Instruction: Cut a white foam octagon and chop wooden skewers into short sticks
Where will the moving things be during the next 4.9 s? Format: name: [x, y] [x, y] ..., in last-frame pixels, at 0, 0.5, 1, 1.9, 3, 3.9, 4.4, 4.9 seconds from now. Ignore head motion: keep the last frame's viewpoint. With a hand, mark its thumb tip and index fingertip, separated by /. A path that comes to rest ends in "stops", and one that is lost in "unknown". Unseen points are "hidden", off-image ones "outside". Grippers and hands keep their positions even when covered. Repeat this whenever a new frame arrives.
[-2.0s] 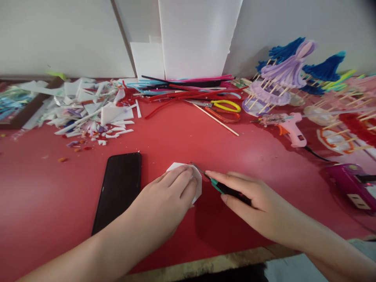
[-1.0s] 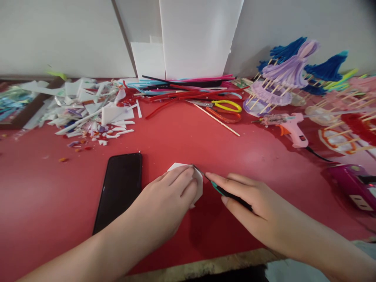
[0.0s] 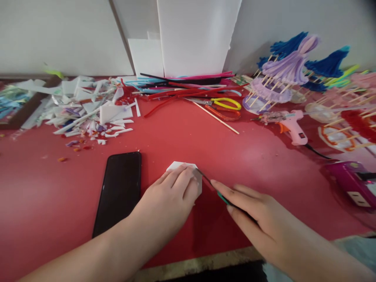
white foam octagon: [186, 180] [187, 185] [183, 188] [184, 185] [185, 185] [184, 185] [185, 184] [183, 187]
green and black utility knife: [235, 208] [260, 207] [245, 199] [231, 200] [231, 203] [227, 197] [235, 206] [256, 205]
thin white foam sliver: hidden hidden hidden hidden hidden hidden [200, 172] [208, 169]
left hand: [186, 193]/[199, 176] [198, 210]/[199, 194] [188, 214]/[195, 188] [194, 204]/[199, 176] [194, 202]/[199, 175] [194, 202]/[200, 175] [195, 203]/[198, 176] [181, 210]/[200, 187]
right hand: [236, 210]/[213, 182] [251, 202]/[234, 177] [235, 193]/[217, 173] [225, 198]/[206, 175] [225, 200]/[206, 177] [222, 194]/[200, 170] [232, 205]/[210, 181] [247, 203]/[230, 177]

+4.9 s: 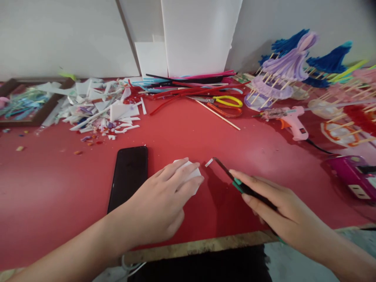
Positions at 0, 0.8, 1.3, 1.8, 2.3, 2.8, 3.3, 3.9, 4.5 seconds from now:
green and black utility knife: [253, 193] [240, 189] [234, 190] [233, 192] [230, 186] [243, 211] [250, 211] [241, 196] [232, 194]
thin white foam sliver: [209, 162] [214, 152] stops
thin white foam sliver: hidden hidden hidden hidden hidden [206, 168] [208, 171] [212, 175] [212, 175]
left hand: [183, 197]/[201, 177] [186, 198]/[199, 175] [196, 193]/[202, 171] [197, 193]/[203, 171] [196, 193]/[203, 170] [191, 190]/[202, 172] [180, 192]/[184, 176] [190, 199]/[196, 175] [192, 199]/[196, 174]
right hand: [245, 192]/[229, 169] [231, 187]/[214, 167] [226, 188]/[208, 167] [227, 191]/[208, 168] [221, 184]/[202, 165] [238, 210]/[218, 185] [243, 211]/[223, 186] [231, 191]/[213, 169] [224, 190]/[206, 169]

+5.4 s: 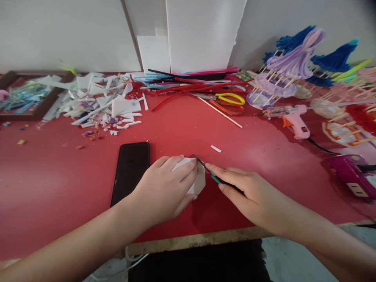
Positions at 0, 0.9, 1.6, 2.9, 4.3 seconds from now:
green and black utility knife: [228, 184] [241, 174] [248, 149] [245, 147] [260, 142]
left hand: [193, 192]/[197, 169] [195, 164]/[192, 149] [203, 157]/[210, 158] [208, 158]/[210, 162] [200, 137]/[206, 146]
right hand: [224, 185]/[206, 164] [245, 186]/[221, 170] [248, 150]/[233, 139] [243, 150]/[231, 137] [253, 144]/[246, 128]

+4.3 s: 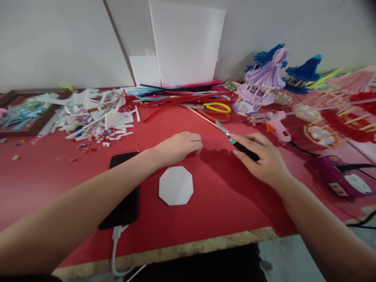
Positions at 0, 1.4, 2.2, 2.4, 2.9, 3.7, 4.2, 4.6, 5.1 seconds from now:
white foam octagon: [176, 186] [178, 180] [182, 177] [181, 177] [182, 178] [182, 178] [182, 179] [183, 179] [180, 171]
green and black utility knife: [243, 149] [239, 151] [218, 190] [214, 188] [214, 189] [214, 190] [225, 204] [240, 223] [249, 213]
left hand: [189, 146]/[195, 155] [162, 197]/[187, 175] [181, 190]/[192, 180] [180, 187]/[192, 178] [182, 190]/[192, 177] [182, 186]/[192, 177] [184, 190]/[192, 174] [178, 193]/[190, 180] [177, 193]/[171, 165]
right hand: [237, 151]/[230, 136] [234, 152]/[226, 138] [212, 187]/[197, 170] [209, 187]/[192, 165] [207, 187]/[192, 167] [205, 187]/[192, 165] [215, 204]/[206, 183] [229, 214]/[218, 191] [231, 198]/[221, 178]

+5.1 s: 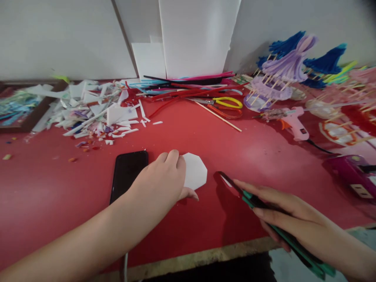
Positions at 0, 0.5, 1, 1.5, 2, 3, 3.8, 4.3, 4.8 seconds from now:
white foam octagon: [192, 171] [191, 173] [196, 173] [196, 174] [197, 182] [196, 182] [197, 182] [197, 182] [196, 188]
green and black utility knife: [271, 217] [272, 209] [249, 198] [239, 194] [236, 197] [234, 198] [233, 192] [246, 216] [256, 176]
left hand: [189, 194]/[181, 164] [182, 185]/[191, 173] [196, 194]/[207, 170] [196, 190]/[206, 170] [200, 202]/[206, 172] [200, 198]/[207, 176] [199, 196]/[208, 175] [199, 195]/[203, 176] [218, 172]/[210, 168]
right hand: [250, 200]/[235, 178] [255, 196]/[238, 175] [234, 191]/[220, 167] [226, 189]/[211, 164] [226, 194]/[208, 168] [226, 196]/[206, 172] [223, 190]/[203, 165] [243, 217]/[220, 189] unknown

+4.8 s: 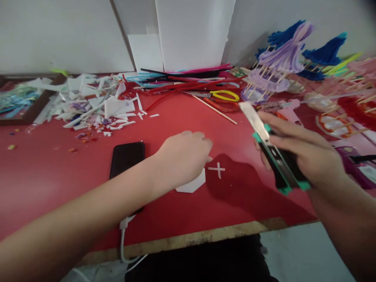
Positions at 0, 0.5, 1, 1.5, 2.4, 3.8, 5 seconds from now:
white foam octagon: [190, 178] [190, 178] [190, 178] [187, 175] [185, 150] [185, 137] [185, 140]
green and black utility knife: [245, 165] [254, 143] [253, 140] [250, 136] [211, 133] stops
left hand: [211, 162]/[203, 159] [220, 160]/[223, 164] [140, 105]/[140, 113] [184, 186]/[179, 151] [166, 142]/[169, 135] [179, 162]/[162, 114] [179, 162]/[166, 117]

